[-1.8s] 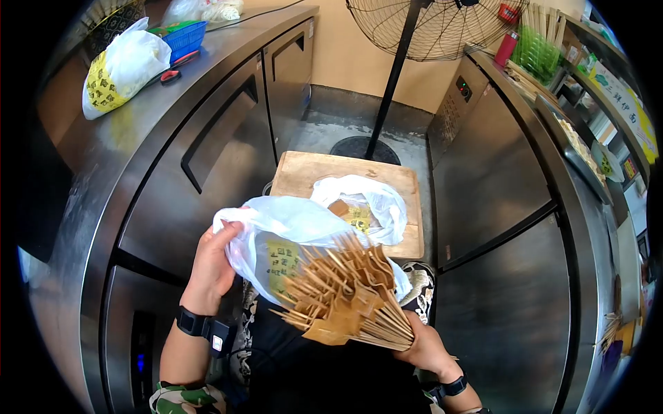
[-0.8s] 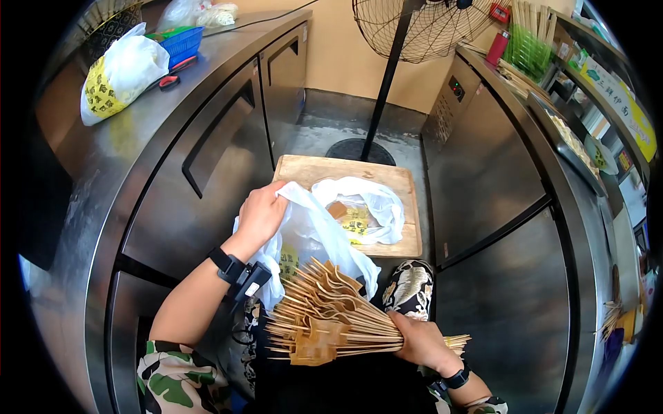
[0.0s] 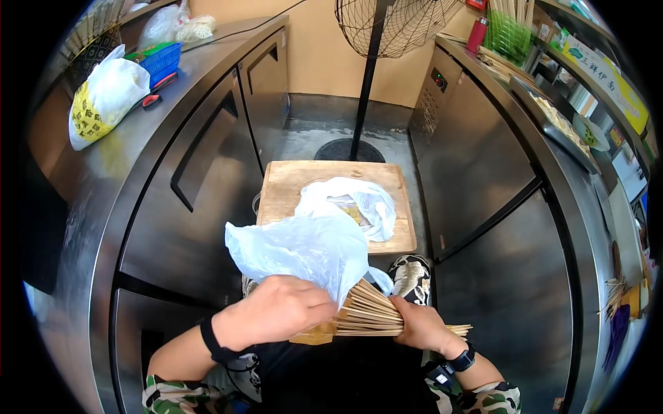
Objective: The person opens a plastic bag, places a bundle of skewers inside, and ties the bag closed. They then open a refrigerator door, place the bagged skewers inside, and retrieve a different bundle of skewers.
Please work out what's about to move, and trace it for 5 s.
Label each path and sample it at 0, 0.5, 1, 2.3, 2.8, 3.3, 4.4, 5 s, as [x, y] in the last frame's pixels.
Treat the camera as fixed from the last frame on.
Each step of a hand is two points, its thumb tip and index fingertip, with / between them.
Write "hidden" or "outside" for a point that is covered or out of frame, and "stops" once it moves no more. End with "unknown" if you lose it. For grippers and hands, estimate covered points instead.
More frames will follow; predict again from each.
bundle of tofu skewers: [357, 315] [363, 281] [369, 277] [391, 280] [369, 274] [389, 341] [347, 270] [349, 268]
white plastic bag with yellow label: [306, 250] [322, 217] [326, 211] [336, 234] [331, 201] [343, 221] [357, 214] [353, 214]
left hand: [321, 308]/[327, 304] [247, 252]/[249, 244] [276, 247]/[281, 228] [342, 327]/[358, 305] [281, 212]/[279, 213] [380, 299]/[395, 285] [295, 245]/[296, 248] [285, 202]/[284, 204]
right hand: [395, 335]/[391, 301] [401, 328]/[404, 295] [401, 318]/[408, 284] [389, 313]/[395, 282] [381, 321]/[384, 298] [366, 298]/[363, 295] [347, 283]/[327, 276] [355, 284]/[331, 277]

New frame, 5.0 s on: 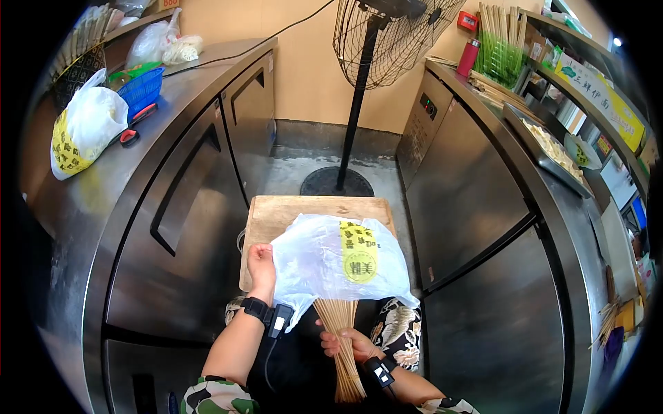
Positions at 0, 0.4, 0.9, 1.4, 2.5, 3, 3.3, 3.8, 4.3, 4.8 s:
bundle of tofu skewers: [337, 316] [337, 315] [332, 312] [327, 313] [314, 329] [308, 337] [313, 318] [333, 312] [326, 344] [320, 332]
white plastic bag with yellow label: [340, 259] [342, 259] [335, 256] [330, 258] [309, 265] [298, 274] [307, 267] [323, 267] [325, 272] [320, 266]
left hand: [269, 244]/[268, 246] [284, 235]/[279, 237] [272, 237]/[272, 237] [303, 321]/[298, 313] [309, 347]/[304, 327] [309, 349]/[305, 328] [299, 346]/[294, 338] [318, 360]/[334, 351] [324, 348]/[319, 347] [275, 313]/[270, 317]
right hand: [342, 332]/[318, 324] [340, 333]/[315, 326] [336, 329]/[312, 324] [328, 325]/[312, 326] [367, 317]/[393, 305] [325, 363]/[328, 357] [328, 354]/[315, 346] [330, 350]/[309, 338] [336, 328]/[324, 324] [371, 299]/[373, 313]

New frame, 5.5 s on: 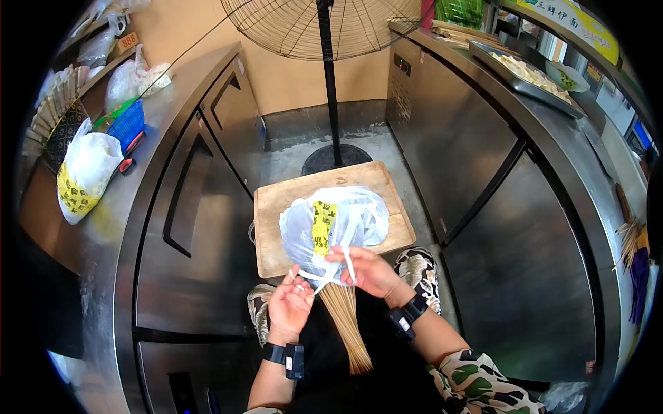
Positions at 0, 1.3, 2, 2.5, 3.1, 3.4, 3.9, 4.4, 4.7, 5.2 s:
bundle of tofu skewers: [338, 300] [338, 300] [338, 300] [336, 295] [336, 290] [317, 310] [316, 303] [302, 301] stops
white plastic bag with yellow label: [321, 234] [327, 233] [320, 233] [322, 233] [270, 228] [252, 250] [255, 242] [242, 248] stops
white plastic bag of tofu pieces: [368, 214] [368, 214] [368, 214] [368, 214] [368, 214] [368, 214] [368, 214] [330, 218] [334, 214] [328, 222]
left hand: [291, 284]/[296, 268] [306, 277]/[301, 280] [283, 292]/[286, 283] [290, 284]/[297, 276] [271, 292]/[295, 268] [263, 302]/[275, 277] [262, 288]/[278, 269] [253, 294]/[270, 272] stops
right hand: [349, 262]/[334, 248] [355, 266]/[359, 273] [357, 285]/[352, 287] [332, 332]/[336, 322] [352, 338]/[341, 308] [339, 344]/[329, 326] [338, 339]/[324, 325] [373, 235]/[375, 216] [380, 199]/[382, 198] [357, 215]/[363, 202]

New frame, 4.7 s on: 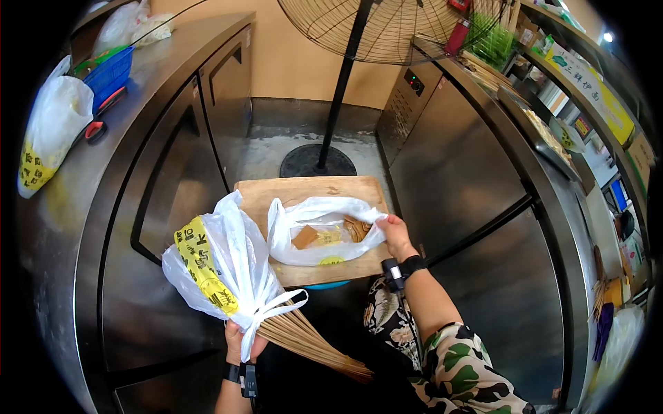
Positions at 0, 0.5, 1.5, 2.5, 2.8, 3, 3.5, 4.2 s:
bundle of tofu skewers: [285, 329] [285, 330] [309, 321] [316, 320] [311, 318] [312, 319] [345, 223] [348, 219]
white plastic bag with yellow label: [221, 262] [222, 261] [255, 254] [260, 249] [260, 252] [259, 250] [333, 166] [347, 171]
white plastic bag of tofu pieces: [325, 231] [318, 239] [303, 237] stops
left hand: [233, 320]/[254, 293] [236, 320]/[257, 294] [270, 310]/[279, 289] [280, 306]/[289, 283] [280, 309]/[288, 284] [277, 310]/[285, 284] [225, 317]/[247, 288] [203, 323]/[213, 298]
right hand: [375, 222]/[376, 220] [346, 234]/[353, 220] [474, 227]/[487, 220] [373, 275]/[372, 265] [309, 338]/[314, 295] [308, 336]/[312, 298] [336, 241]/[348, 220] [338, 239]/[348, 226]

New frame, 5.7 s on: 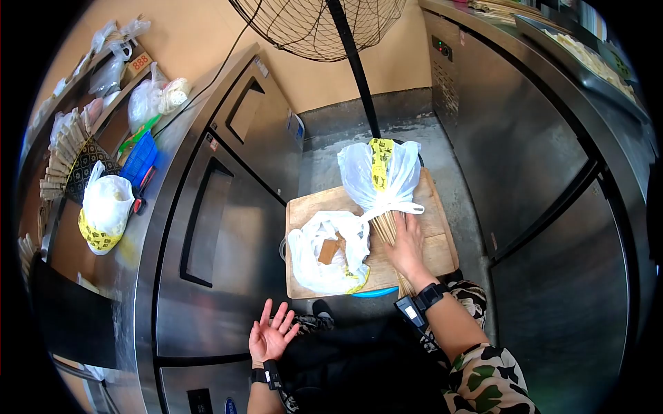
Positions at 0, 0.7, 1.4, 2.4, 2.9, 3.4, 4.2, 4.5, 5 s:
right hand: [389, 242]/[398, 211] [362, 231]/[358, 223] [368, 232]/[369, 226] [380, 237]/[380, 233] [380, 239]/[379, 236] [381, 240]/[379, 237] [408, 226]/[408, 219] [430, 221]/[434, 213] [415, 239]/[416, 231]

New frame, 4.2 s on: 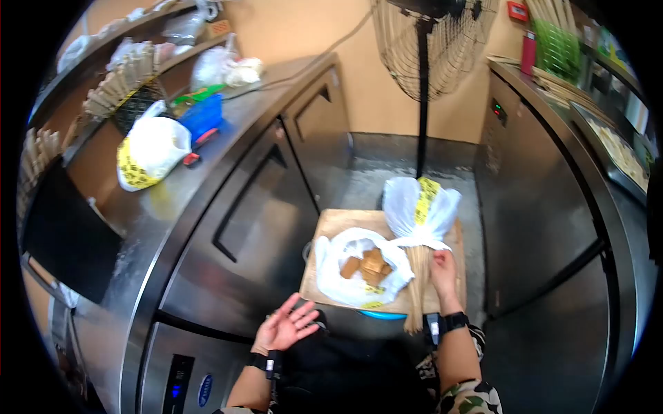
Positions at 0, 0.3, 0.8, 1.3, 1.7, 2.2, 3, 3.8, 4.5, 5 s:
left hand: [280, 310]/[299, 295] [284, 308]/[302, 294] [312, 249]/[317, 242] [302, 125]/[300, 105] [303, 113]/[304, 103] [304, 110]/[304, 104] [301, 106]/[299, 104] [305, 137]/[304, 128] [297, 139]/[296, 134] [299, 139]/[299, 137]
right hand: [433, 263]/[434, 257] [453, 263]/[458, 257] [437, 275]/[440, 268] [435, 262]/[439, 259] [432, 259]/[437, 257] [430, 261]/[437, 256] [428, 265]/[435, 261] [426, 258]/[431, 259] stops

